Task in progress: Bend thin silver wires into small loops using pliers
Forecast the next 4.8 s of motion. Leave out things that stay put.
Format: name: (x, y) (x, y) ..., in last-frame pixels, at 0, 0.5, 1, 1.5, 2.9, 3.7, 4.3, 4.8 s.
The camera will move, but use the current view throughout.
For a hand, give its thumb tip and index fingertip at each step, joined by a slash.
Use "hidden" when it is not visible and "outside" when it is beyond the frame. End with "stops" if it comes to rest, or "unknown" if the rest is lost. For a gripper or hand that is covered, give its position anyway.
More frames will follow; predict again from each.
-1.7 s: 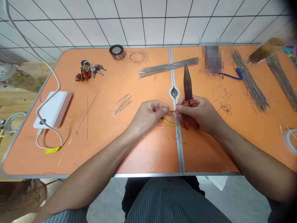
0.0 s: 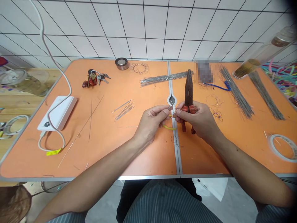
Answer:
red-handled long-nose pliers: (188, 103) (187, 106) (185, 108) (183, 110) (183, 108) (183, 108) (189, 103) (189, 104)
thin silver wire being looped: (172, 113) (172, 113) (169, 111) (164, 106) (169, 113) (168, 114) (170, 112) (170, 106)
left hand: (172, 110)/(173, 110) (171, 112)/(173, 111) (172, 110)/(171, 109) (171, 113)/(170, 105) (175, 122)/(172, 121) (170, 119)/(172, 117) (171, 111)/(162, 104) (176, 117)/(172, 114)
right hand: (173, 111)/(178, 111) (172, 115)/(176, 113) (168, 118)/(174, 115) (166, 119)/(172, 118) (168, 117)/(176, 112) (168, 121)/(174, 109) (173, 114)/(181, 104) (172, 115)/(180, 104)

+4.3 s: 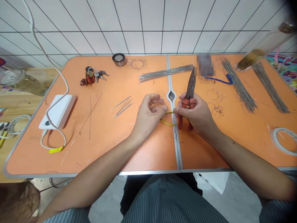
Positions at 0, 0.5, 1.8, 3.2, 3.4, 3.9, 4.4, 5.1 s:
red-handled long-nose pliers: (189, 98) (189, 98) (185, 99) (193, 87) (198, 84) (202, 82) (204, 81) (207, 79)
thin silver wire being looped: (169, 107) (169, 101) (169, 101) (172, 97) (175, 97) (180, 98) (181, 99) (183, 99)
left hand: (170, 107)/(161, 100) (175, 113)/(171, 110) (170, 106)/(168, 109) (171, 104)/(169, 106) (173, 108)/(174, 108) (170, 110)/(167, 114) (172, 115)/(171, 117) (175, 115)/(170, 119)
right hand: (173, 110)/(181, 99) (171, 110)/(180, 99) (170, 112)/(176, 100) (178, 99)/(186, 84) (182, 97)/(190, 82) (188, 95)/(192, 79) (189, 95)/(194, 78) (191, 93)/(197, 76)

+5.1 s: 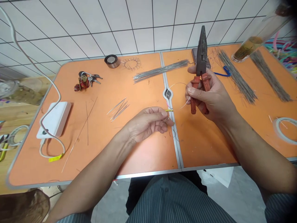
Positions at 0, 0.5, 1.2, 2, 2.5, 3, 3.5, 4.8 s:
red-handled long-nose pliers: (201, 74) (195, 77) (193, 77) (175, 94) (177, 95) (177, 94) (177, 93) (176, 97)
thin silver wire being looped: (178, 96) (174, 98) (172, 99) (160, 95) (160, 97) (159, 98) (156, 103) (159, 108)
left hand: (171, 114)/(166, 118) (173, 114)/(167, 112) (170, 112)/(166, 111) (162, 100)/(162, 104) (163, 102)/(160, 104) (166, 106)/(165, 104) (162, 107)/(162, 104) (158, 100)/(161, 104)
right hand: (185, 89)/(191, 71) (180, 94)/(185, 76) (178, 95)/(183, 77) (162, 111)/(167, 94) (164, 112)/(169, 96) (163, 111)/(168, 96) (164, 111)/(169, 95) (166, 114)/(169, 99)

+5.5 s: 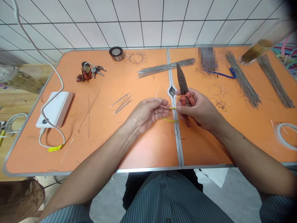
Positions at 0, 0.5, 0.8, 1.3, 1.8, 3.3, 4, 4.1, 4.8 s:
red-handled long-nose pliers: (185, 93) (183, 95) (183, 95) (182, 94) (179, 94) (177, 102) (178, 98) stops
thin silver wire being looped: (165, 98) (168, 98) (167, 100) (162, 97) (159, 98) (169, 110) (168, 113) (167, 113) (161, 119)
left hand: (163, 100)/(167, 103) (173, 107)/(173, 107) (176, 107)/(172, 112) (171, 102)/(167, 111) (167, 102)/(166, 111) (167, 110)/(168, 109) (167, 109)/(167, 108) (167, 108)/(167, 107) (172, 115)/(169, 117)
right hand: (173, 110)/(177, 95) (172, 112)/(175, 97) (173, 113)/(175, 96) (170, 112)/(174, 95) (165, 114)/(171, 96) (171, 120)/(176, 110) (170, 115)/(176, 104) stops

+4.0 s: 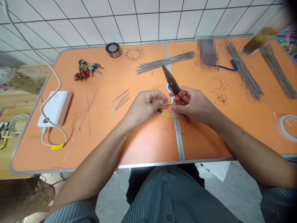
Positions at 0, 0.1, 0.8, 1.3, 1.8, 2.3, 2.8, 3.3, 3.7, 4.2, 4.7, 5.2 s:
red-handled long-nose pliers: (177, 92) (178, 92) (178, 93) (181, 89) (183, 87) (186, 86) (183, 90) (182, 89) (183, 90) (185, 90) (184, 92) (183, 94)
thin silver wire being looped: (167, 108) (166, 108) (160, 114) (164, 113) (167, 106) (167, 104) (166, 105) (168, 105) (168, 104) (169, 105) (168, 107) (166, 113)
left hand: (166, 104)/(166, 103) (166, 103)/(166, 102) (172, 110)/(168, 112) (174, 107)/(168, 109) (169, 98)/(167, 103) (166, 97)/(167, 101) (166, 97)/(164, 101) (167, 98)/(166, 102) (165, 97)/(165, 101) (167, 100)/(168, 104) (169, 101)/(167, 106) (170, 104)/(168, 108)
right hand: (169, 111)/(175, 99) (169, 110)/(174, 98) (170, 111)/(173, 99) (171, 108)/(174, 92) (170, 103)/(175, 89) (170, 100)/(176, 89) (171, 101)/(171, 92) (171, 102)/(173, 95) (167, 103)/(174, 97) (168, 99)/(178, 98) (169, 103)/(176, 101) (168, 106)/(175, 100)

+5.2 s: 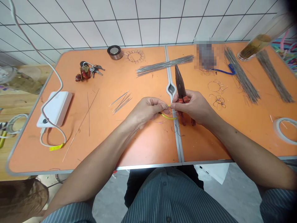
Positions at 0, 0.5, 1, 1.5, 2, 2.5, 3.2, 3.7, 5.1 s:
red-handled long-nose pliers: (182, 96) (179, 98) (178, 100) (178, 100) (181, 98) (192, 89) (186, 82) (176, 82) hidden
thin silver wire being looped: (166, 115) (162, 116) (162, 114) (163, 115) (166, 111) (172, 97) (155, 84) (143, 85) (122, 103)
left hand: (170, 106)/(168, 110) (168, 110)/(166, 113) (167, 107)/(165, 109) (165, 106)/(164, 108) (166, 105)/(164, 105) (161, 92)/(155, 90) (169, 92)/(168, 93) (157, 89)/(152, 97) (130, 116)/(120, 117)
right hand: (168, 108)/(175, 102) (166, 112)/(171, 105) (165, 114)/(172, 106) (165, 113)/(172, 107) (166, 111)/(174, 103) (174, 99)/(183, 92) (165, 91)/(175, 84) (155, 90)/(166, 84) unknown

